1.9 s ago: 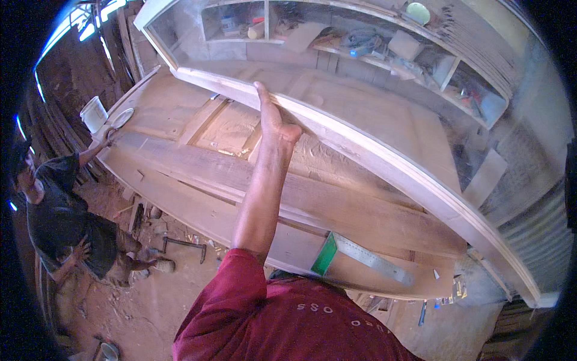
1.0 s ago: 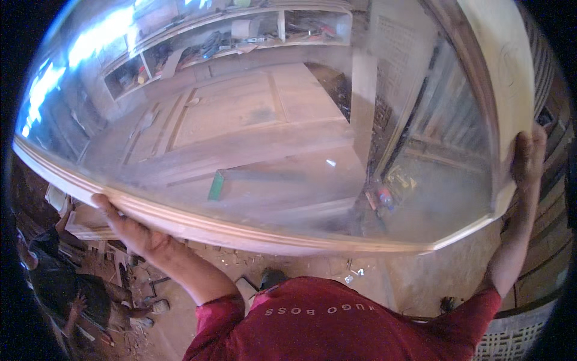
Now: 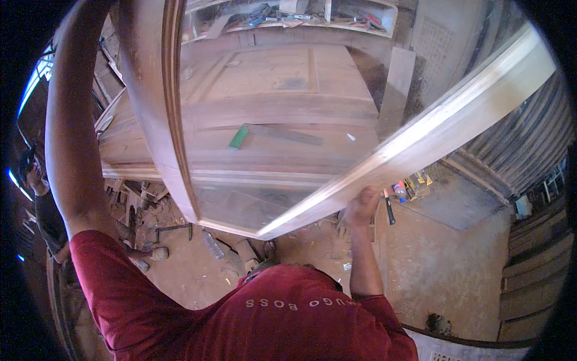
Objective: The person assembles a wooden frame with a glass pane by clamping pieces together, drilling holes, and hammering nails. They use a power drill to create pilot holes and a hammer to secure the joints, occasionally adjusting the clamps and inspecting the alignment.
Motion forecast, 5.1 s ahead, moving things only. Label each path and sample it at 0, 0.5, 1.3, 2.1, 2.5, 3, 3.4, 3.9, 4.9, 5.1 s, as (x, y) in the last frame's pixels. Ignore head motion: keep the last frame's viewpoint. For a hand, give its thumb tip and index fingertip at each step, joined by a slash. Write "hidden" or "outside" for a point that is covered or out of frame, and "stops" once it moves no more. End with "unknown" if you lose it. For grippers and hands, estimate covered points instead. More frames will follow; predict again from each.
wooden frame with glass pane: (288, 81) (285, 74) (275, 78) (270, 87) (267, 92) (271, 96) (283, 100) (277, 97) (277, 89) (263, 98)
right hand: (373, 188)/(359, 175) (293, 178)/(283, 187) (200, 131)/(195, 146) (188, 119)/(184, 135) (180, 124)/(180, 136) (178, 127)/(178, 137) (273, 108)/(286, 95) (273, 116)/(286, 99) (240, 111)/(248, 107) (280, 95)/(284, 91)

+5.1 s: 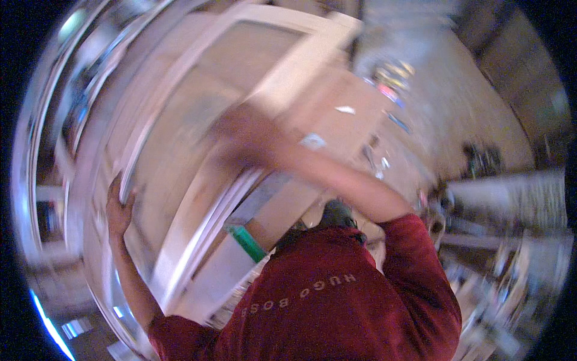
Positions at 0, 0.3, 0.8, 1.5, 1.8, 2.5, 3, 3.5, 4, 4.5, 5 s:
wooden frame with glass pane: (180, 149) (167, 179) (177, 131) (206, 101) (169, 157) stops
metal F-clamp: hidden hidden hidden (237, 295) (237, 295) (237, 295) (237, 295) (243, 285) (242, 292) (246, 314) (256, 338)
left hand: (131, 191)/(120, 173) (151, 280)/(146, 289) (147, 276)/(147, 295) (152, 291)/(144, 297) (153, 291)/(142, 290) (224, 328)/(223, 324) (267, 286)/(265, 287) (258, 283)/(254, 283) (262, 285)/(259, 288) (281, 310)/(282, 313) (301, 345)/(297, 341)
right hand: (218, 154)/(214, 139) (337, 15)/(339, 9) (333, 8)/(342, 3) (336, 6)/(349, 4) (344, 1)/outside (253, 325)/(247, 317) (307, 267)/(306, 262) (306, 264)/(302, 260) (307, 266)/(305, 260) (309, 268)/(308, 263) (279, 295)/(288, 297)

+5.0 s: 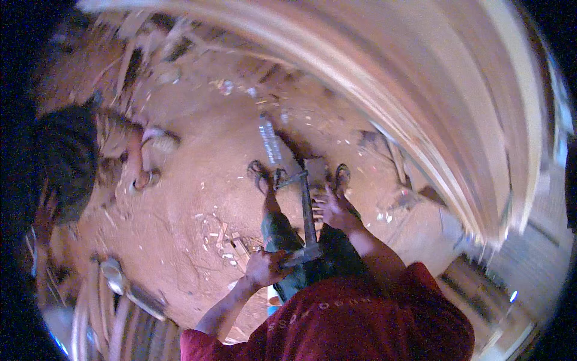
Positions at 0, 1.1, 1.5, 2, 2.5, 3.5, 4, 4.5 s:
metal F-clamp: (307, 212) (466, 301) (480, 296) (500, 284) (534, 291) (544, 210) (541, 214) (538, 212)
left hand: (288, 270)/(284, 257) (462, 275)/(466, 265) (490, 291)/(490, 277) (495, 281)/(496, 272) (538, 282)/(539, 281) (538, 218)/(541, 228) (531, 206)/(533, 218) (527, 213)/(536, 202)
right hand: (329, 188)/(314, 196) (449, 290)/(447, 289) (446, 293)/(454, 290) (464, 280)/(475, 278) (516, 273)/(523, 276) (524, 270)/(528, 252) (525, 254)/(523, 241) (524, 254)/(523, 241)

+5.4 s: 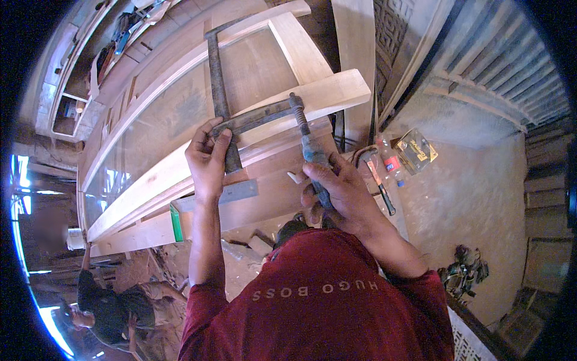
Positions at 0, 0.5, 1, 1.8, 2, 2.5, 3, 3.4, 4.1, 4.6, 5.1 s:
metal F-clamp: (222, 108) (219, 114) (218, 112) (221, 115) (219, 119) (231, 136) (255, 159) (313, 190) stops
left hand: (227, 132)/(222, 121) (239, 140)/(231, 127) (246, 147)/(225, 126) (251, 175)/(230, 134) (248, 178)/(230, 144) (235, 168)/(223, 141) (229, 159)/(214, 137) (263, 200)/(243, 172) (270, 211)/(251, 199) (299, 322)/(301, 324) (254, 298)/(260, 298)
right hand: (315, 155)/(306, 162) (330, 159)/(324, 162) (323, 152)/(320, 160) (315, 168)/(329, 164) (316, 182)/(328, 176) (321, 181)/(321, 174) (364, 278)/(363, 276) (331, 297)/(333, 298) (386, 258)/(387, 255) (376, 235)/(378, 231) (301, 245)/(302, 237)

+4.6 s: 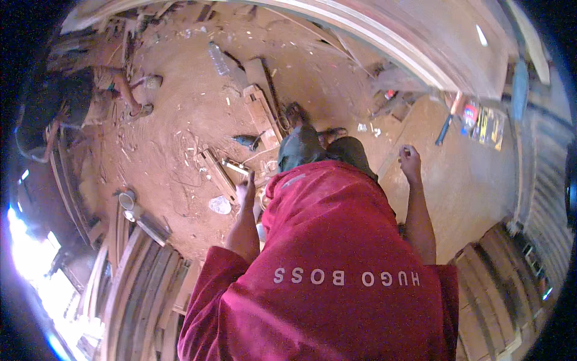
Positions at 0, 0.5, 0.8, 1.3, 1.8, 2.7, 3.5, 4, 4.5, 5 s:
small wood scrap: hidden (227, 100) (227, 100) (227, 100) (227, 100) (214, 122) (209, 124) (192, 102) (328, 62) (507, 82)
left hand: (250, 177)/(248, 182) (226, 118)/(232, 122) (246, 153)/(250, 154) (280, 151)/(282, 152) (273, 186)/(275, 184) (239, 137)/(245, 133) (243, 156)/(247, 151) (264, 197)/(268, 197) (200, 111)/(200, 111) unknown
right hand: (399, 148)/(402, 147) (340, 91)/(344, 85) (297, 61)/(301, 57) (282, 72)/(284, 69) (245, 69)/(248, 64) (202, 141)/(200, 139) (188, 141)/(189, 138) (175, 117)/(176, 114) (372, 111)/(373, 114) (547, 108)/(547, 103)

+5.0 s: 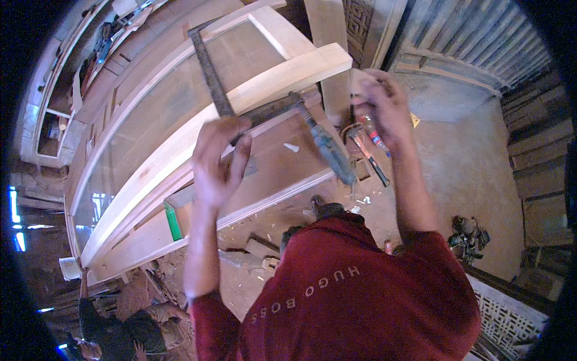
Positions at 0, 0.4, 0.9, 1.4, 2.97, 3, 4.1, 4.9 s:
metal F-clamp: (219, 99) (219, 99) (209, 79) (227, 90) (217, 106) (218, 101) (212, 86) (210, 86)
small wood scrap: (358, 81) (320, 86) (259, 100) hidden (238, 27) (247, 37) (282, 93) (277, 97)
left hand: (248, 142)/(244, 122) (276, 85)/(287, 59) (227, 101)/(237, 87) (191, 23)/(188, 23) (229, 24)/(232, 34) (238, 31)/(240, 43) (275, 95)/(293, 80) (268, 96)/(287, 80)
right hand: (367, 83)/(365, 75) (324, 82)/(321, 75) (324, 146)/(328, 128) (325, 142)/(329, 128) (318, 152)/(321, 131) (318, 153)/(321, 132) (319, 163)/(319, 129) (316, 166)/(318, 130)

